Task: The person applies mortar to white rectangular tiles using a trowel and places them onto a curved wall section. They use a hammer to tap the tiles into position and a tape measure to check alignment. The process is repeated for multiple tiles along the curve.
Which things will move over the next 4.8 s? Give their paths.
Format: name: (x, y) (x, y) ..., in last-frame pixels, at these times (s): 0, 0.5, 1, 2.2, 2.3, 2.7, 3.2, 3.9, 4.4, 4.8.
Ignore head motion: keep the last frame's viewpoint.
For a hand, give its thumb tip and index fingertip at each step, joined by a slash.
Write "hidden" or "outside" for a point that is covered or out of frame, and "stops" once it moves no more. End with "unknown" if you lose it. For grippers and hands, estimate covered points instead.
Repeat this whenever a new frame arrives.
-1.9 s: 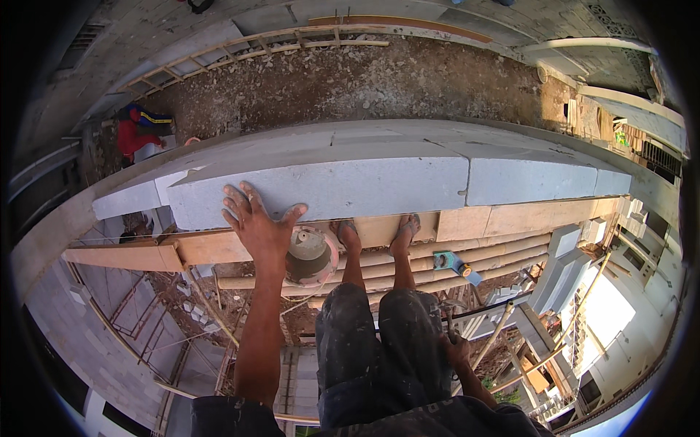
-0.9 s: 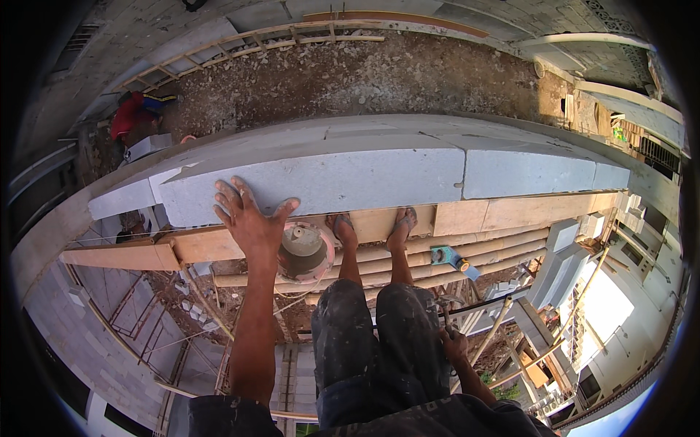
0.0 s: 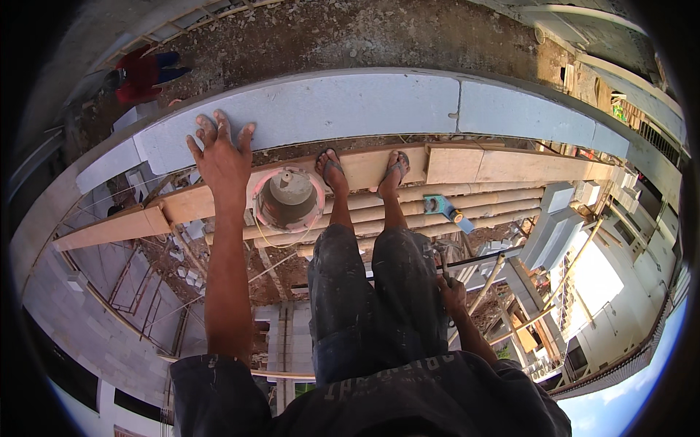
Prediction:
metal claw hammer: (444, 270) (449, 270) (450, 265) (445, 269) (446, 269) (446, 267) (447, 268) (411, 138) (383, 82) (360, 114)
left hand: (253, 129)/(216, 115) (239, 123)/(215, 112) (237, 118)/(208, 119) (240, 120)/(211, 122) (239, 120)/(210, 122) (240, 120)/(212, 121) (238, 120)/(213, 117) (328, 262)/(321, 266) (379, 249)/(373, 245) (356, 242)/(354, 237)
right hand: (439, 276)/(443, 284) (440, 275)/(445, 279) (441, 270)/(447, 274) (435, 275)/(445, 273) (435, 274)/(445, 272) (435, 274)/(443, 272) (438, 273)/(446, 275) (428, 157)/(434, 133) (417, 86)/(408, 67) (408, 126)/(397, 114)

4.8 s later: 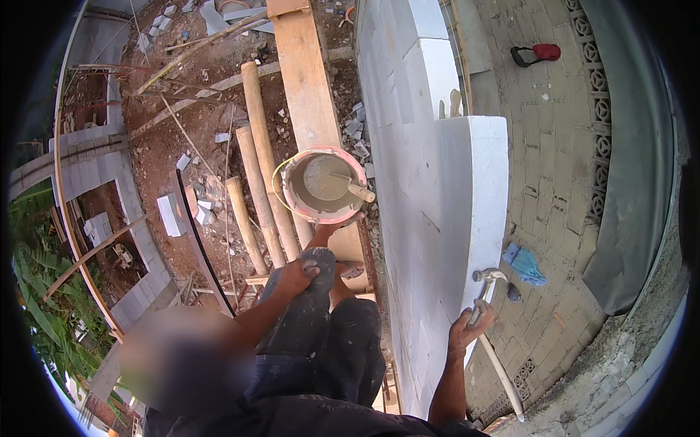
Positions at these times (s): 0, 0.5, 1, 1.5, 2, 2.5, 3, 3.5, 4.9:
pink mortar bucket with yellow handle: (324, 186) (327, 182) (327, 184) (327, 186) (339, 212) (350, 213) (366, 223) (384, 234) (360, 223)
mortar trowel with wooden handle: (350, 187) (350, 187) (326, 184) (330, 200) (341, 204) (354, 208) (352, 231) (369, 228) (347, 233)
left hand: (316, 273)/(312, 265) (307, 214)/(299, 217) (315, 201)/(312, 200) (314, 207)/(313, 203) (320, 201)/(313, 192) (316, 232)/(318, 221) (313, 226)/(316, 213) (326, 227)/(330, 215) (319, 221)/(317, 210)
right hand: (465, 309)/(472, 302) (365, 199)/(382, 187) (336, 203)/(335, 192) (334, 224)/(340, 218) (369, 188)/(369, 184) (349, 238)/(355, 232) (339, 253)/(343, 253) (347, 251)/(353, 249) (331, 253)/(337, 251)

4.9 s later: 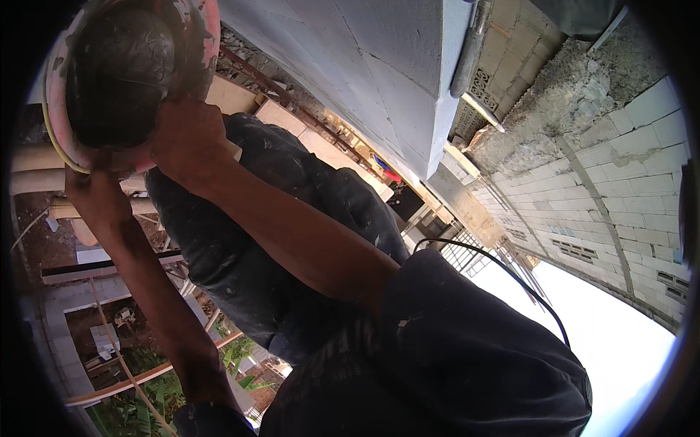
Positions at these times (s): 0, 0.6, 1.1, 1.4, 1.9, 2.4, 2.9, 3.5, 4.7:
pink mortar bucket with yellow handle: (131, 76) (138, 67) (131, 65) (132, 69) (98, 94) (40, 154) hidden hidden hidden
mortar trowel with wooden handle: (148, 101) hidden hidden hidden (165, 88) (118, 91) hidden hidden hidden
left hand: (102, 144)/(92, 133) (93, 119)/(93, 119) (91, 127)/(94, 120) (106, 152)/(94, 150) (111, 180)/(72, 164) (85, 247)/(62, 219) unknown
right hand: (162, 146)/(169, 131) (127, 169)/(132, 156) (148, 110)/(155, 98) (160, 106)/(163, 88) (170, 97)/(176, 85) (182, 103)/(200, 80) (68, 98)/(84, 78) unknown

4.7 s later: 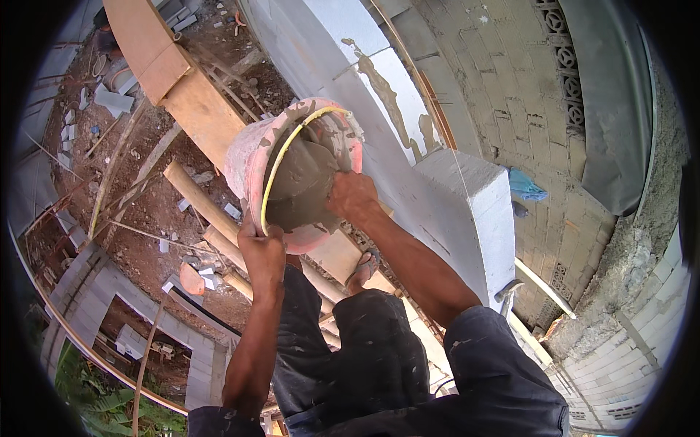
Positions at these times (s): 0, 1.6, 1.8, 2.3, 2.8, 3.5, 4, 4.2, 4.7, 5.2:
pink mortar bucket with yellow handle: (297, 177) (260, 179) (271, 171) (287, 134) (258, 158) (261, 167) (291, 156) (287, 167) (275, 173) (265, 115)
mortar trowel with wooden handle: (314, 188) (377, 151) (315, 175) (314, 160) (369, 28) (294, 156) (404, 164) (416, 144) (310, 169) (318, 126)
left hand: (276, 226)/(269, 200) (229, 228)/(227, 205) (238, 219)/(235, 193) (242, 192)/(239, 163) (229, 215)/(225, 193) (235, 224)/(230, 193) (248, 210)/(244, 178) (245, 215)/(241, 184) (246, 227)/(240, 191) (228, 176)/(223, 152)
right hand: (331, 201)/(343, 192) (377, 211)/(392, 200) (343, 217)/(357, 202) (339, 200)/(341, 191) (370, 68)/(385, 67) (319, 204)/(329, 190) (386, 223)/(398, 210) (387, 188)/(407, 183) (332, 220)/(346, 204) (345, 174)/(346, 170)

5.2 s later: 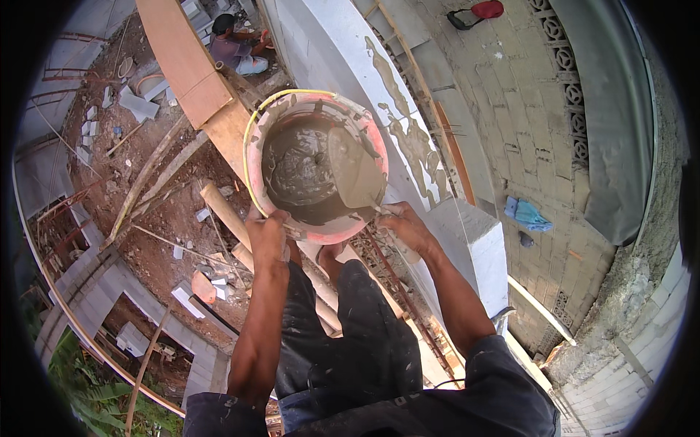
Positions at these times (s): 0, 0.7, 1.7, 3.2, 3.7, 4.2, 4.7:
pink mortar bucket with yellow handle: (316, 167) (262, 171) (303, 141) (283, 125) (246, 165) (247, 155) (277, 136)
mortar trowel with wooden handle: (357, 177) (369, 55) (386, 118) (358, 89) (359, 8) (366, 10) (303, 137)
left hand: (284, 215)/(278, 194) (238, 218)/(234, 200) (271, 188)/(266, 165) (254, 172)/(248, 147) (223, 210)/(216, 191) (221, 198)/(218, 180) (256, 181)/(250, 156)
right hand: (378, 220)/(377, 215) (373, 97)/(387, 98) (396, 162)/(396, 169) (374, 135)/(372, 141) (359, 45)/(378, 46) (366, 51)/(383, 50) (318, 172)/(332, 170)

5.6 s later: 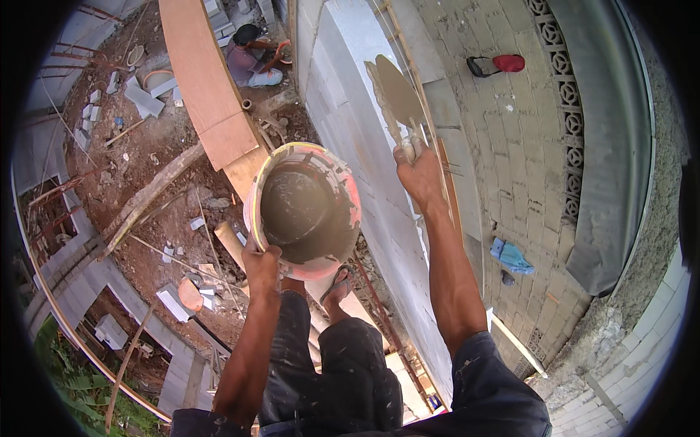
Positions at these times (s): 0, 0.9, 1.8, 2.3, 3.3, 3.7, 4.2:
pink mortar bucket with yellow handle: (303, 211) (294, 206) (258, 201) (258, 201) hidden hidden hidden
mortar trowel with wooden handle: (399, 103) (314, 229) (287, 223) (287, 223) hidden hidden hidden
left hand: (277, 249)/(270, 220) (258, 226)/(255, 210) (228, 239)/(208, 235) (387, 340)/(398, 330) (407, 376)/(410, 370) (415, 373)/(416, 364) (427, 387)/(427, 381)
right hand: (399, 154)/(407, 151) (331, 249)/(332, 237) (297, 257)/(309, 244) (363, 359)/(363, 353) (294, 388)/(289, 384) (314, 403)/(311, 398) (329, 401)/(324, 397)

